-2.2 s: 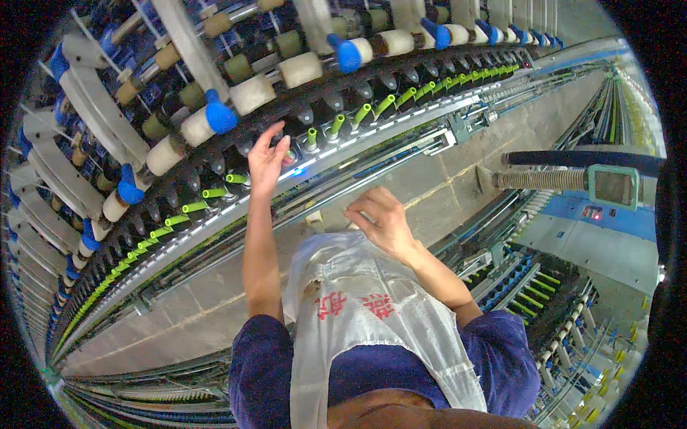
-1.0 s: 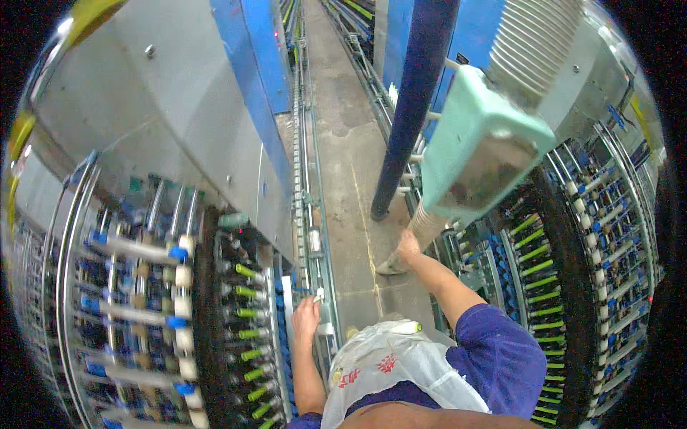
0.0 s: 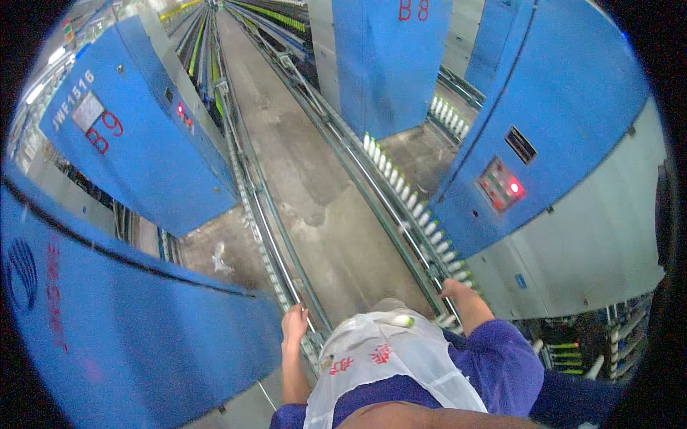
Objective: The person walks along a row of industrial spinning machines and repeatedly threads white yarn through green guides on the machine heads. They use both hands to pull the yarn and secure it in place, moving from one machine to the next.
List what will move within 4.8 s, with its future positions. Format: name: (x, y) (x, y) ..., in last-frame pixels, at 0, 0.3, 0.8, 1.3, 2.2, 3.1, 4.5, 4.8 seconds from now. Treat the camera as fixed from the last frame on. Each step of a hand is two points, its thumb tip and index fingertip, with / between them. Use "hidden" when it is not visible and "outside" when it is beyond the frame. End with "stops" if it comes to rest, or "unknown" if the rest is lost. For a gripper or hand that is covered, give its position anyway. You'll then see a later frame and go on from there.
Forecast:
left hand: (307, 311)/(303, 308) (312, 208)/(310, 204) (322, 135)/(321, 135) (355, 108)/(356, 109) (436, 94)/(438, 94) (480, 104)/(479, 104) (599, 191)/(601, 195) (640, 228)/(643, 230)
right hand: (440, 296)/(444, 291) (447, 270)/(451, 270) (446, 176)/(448, 176) (435, 185)/(435, 191) (468, 170)/(468, 174) (508, 165)/(508, 170) (563, 223)/(560, 224) (643, 226)/(646, 234)

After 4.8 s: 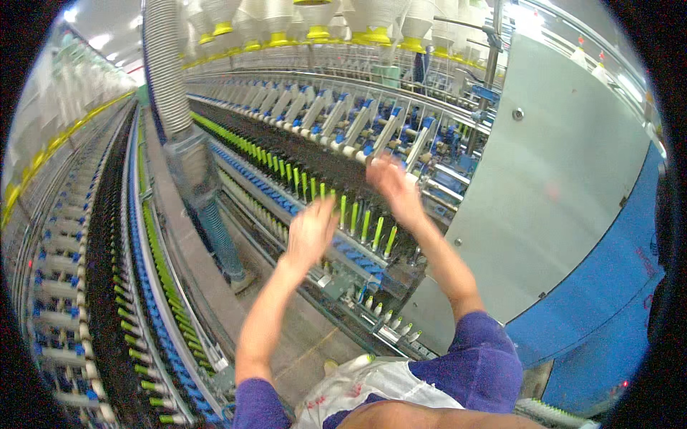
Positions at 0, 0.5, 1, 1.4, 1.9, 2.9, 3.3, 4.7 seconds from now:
left hand: (336, 218)/(330, 199) (377, 28)/(401, 35) (237, 226)/(240, 227) (166, 207)/(164, 207) (146, 224)/(144, 229) (148, 162)/(147, 164) (152, 140)/(152, 141) (148, 131)/(147, 132)
right hand: (387, 184)/(382, 166) outside (270, 213)/(275, 210) (209, 233)/(209, 229) (195, 198)/(199, 197) (182, 163)/(184, 164) (192, 149)/(193, 149) (166, 123)/(167, 123)

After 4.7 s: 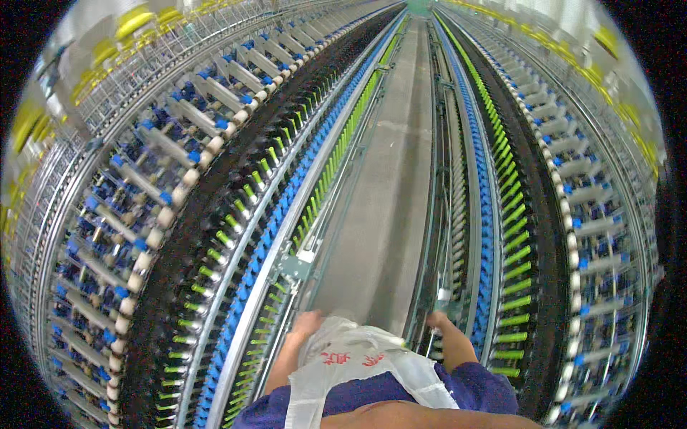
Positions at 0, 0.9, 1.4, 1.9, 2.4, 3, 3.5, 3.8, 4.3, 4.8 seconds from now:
green bobbin partly wound with white yarn: hidden (302, 78) (302, 78) (302, 78) (284, 111) (296, 65) (295, 80) (292, 74) (295, 73) (297, 77)
left hand: (322, 320)/(319, 317) (221, 76)/(221, 78) (267, 80)/(264, 75) (325, 145)/(322, 148) (286, 134)/(280, 138) (283, 107)/(273, 111) (266, 106)/(258, 107) (296, 87)/(269, 93) (306, 94)/(274, 103) (307, 112)/(285, 107)
right hand: (426, 318)/(430, 318) (368, 174)/(368, 174) (346, 177)/(343, 179) (309, 191)/(302, 189) (310, 148)/(309, 152) (254, 93)/(245, 95) (279, 88)/(268, 85) (305, 96)/(305, 106) (300, 93)/(293, 97) (291, 96)/(292, 97)

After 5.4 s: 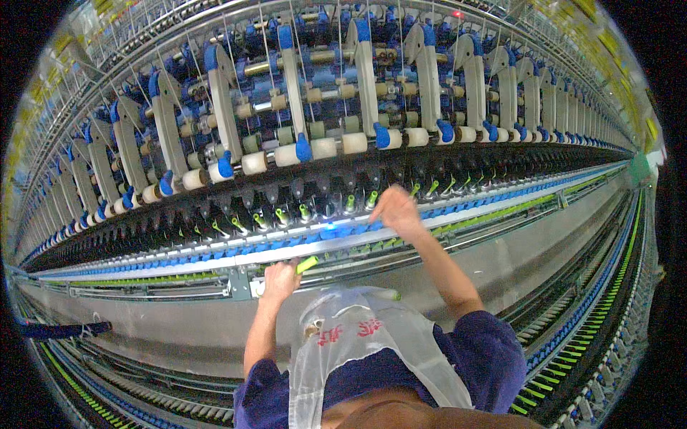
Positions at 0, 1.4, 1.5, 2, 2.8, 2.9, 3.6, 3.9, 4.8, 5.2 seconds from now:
green bobbin partly wound with white yarn: (298, 268) (258, 291) (260, 292) (249, 285) (327, 197) (331, 200) (282, 217) (282, 217) (282, 217) hidden
left hand: (298, 274)/(295, 263) (259, 269)/(260, 268) (258, 268)/(261, 267) (229, 262)/(235, 260) (328, 203)/(324, 191) (336, 202)/(329, 193) (331, 278)/(328, 278) (343, 271)/(338, 271) (364, 204)/(364, 198) (438, 254)/(442, 247)
right hand: (371, 224)/(373, 225) (389, 198)/(391, 199) (386, 196)/(385, 197) (333, 224)/(334, 209) (320, 177)/(327, 193) (319, 173)/(322, 189) (342, 179)/(341, 182) (344, 246)/(348, 251) (342, 132)/(341, 118) (421, 262)/(447, 226)

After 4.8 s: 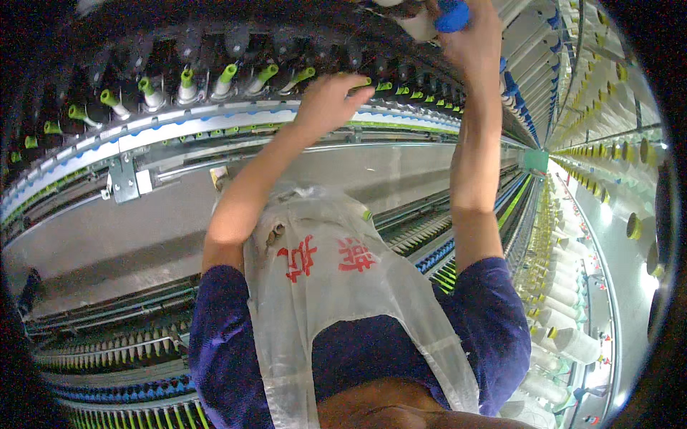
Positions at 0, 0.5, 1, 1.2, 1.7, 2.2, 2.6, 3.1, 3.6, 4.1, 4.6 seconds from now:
green bobbin full of white yarn: (365, 214) (365, 214) (365, 214) (421, 209) (463, 204) (477, 203) (502, 194) (508, 181) (510, 188) (367, 208) (367, 208)
left hand: (370, 96)/(363, 86) (412, 174)/(414, 166) (307, 171)/(305, 165) (346, 168)/(342, 164) (457, 177)/(455, 175) (451, 156)/(447, 156) (508, 185)/(504, 191) (518, 176)/(516, 178) (524, 186)/(523, 187) (518, 165)/(517, 165) (522, 168)/(521, 168)
right hand: (437, 14)/(451, 1) (411, 185)/(448, 159) (438, 226)/(437, 221) (439, 222)/(438, 220) (455, 224)/(455, 221) (488, 203)/(486, 205) (505, 205)/(503, 203) (510, 188)/(509, 188) (509, 181)/(508, 182) (504, 174)/(503, 175) (504, 178)/(504, 178)

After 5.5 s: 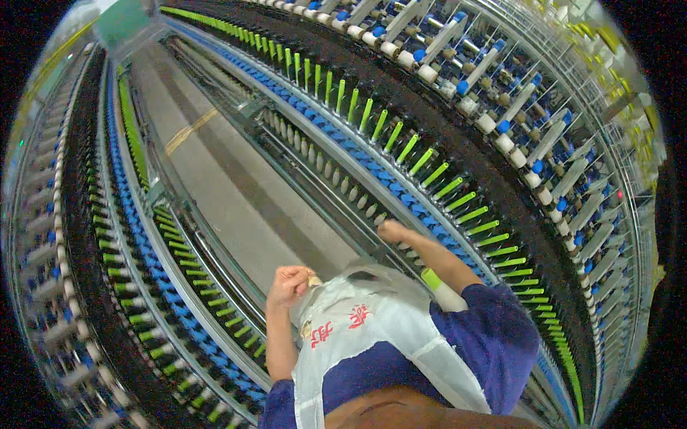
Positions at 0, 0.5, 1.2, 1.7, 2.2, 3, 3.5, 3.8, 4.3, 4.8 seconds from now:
left hand: (305, 272)/(312, 275) (283, 164)/(287, 170) (302, 129)/(304, 133) (334, 137)/(336, 141) (337, 129)/(340, 130) (344, 142)/(349, 130) (346, 143)/(349, 141) (341, 81)/(351, 89) (328, 51)/(334, 51) (330, 87)/(332, 95)
right hand: (376, 234)/(380, 234) (366, 83)/(366, 84) (340, 155)/(346, 139) (336, 137)/(341, 134) (349, 138)/(349, 142) (356, 128)/(361, 124) (375, 72)/(379, 68) (344, 112)/(350, 115) (341, 74)/(340, 68) (381, 33)/(384, 30)

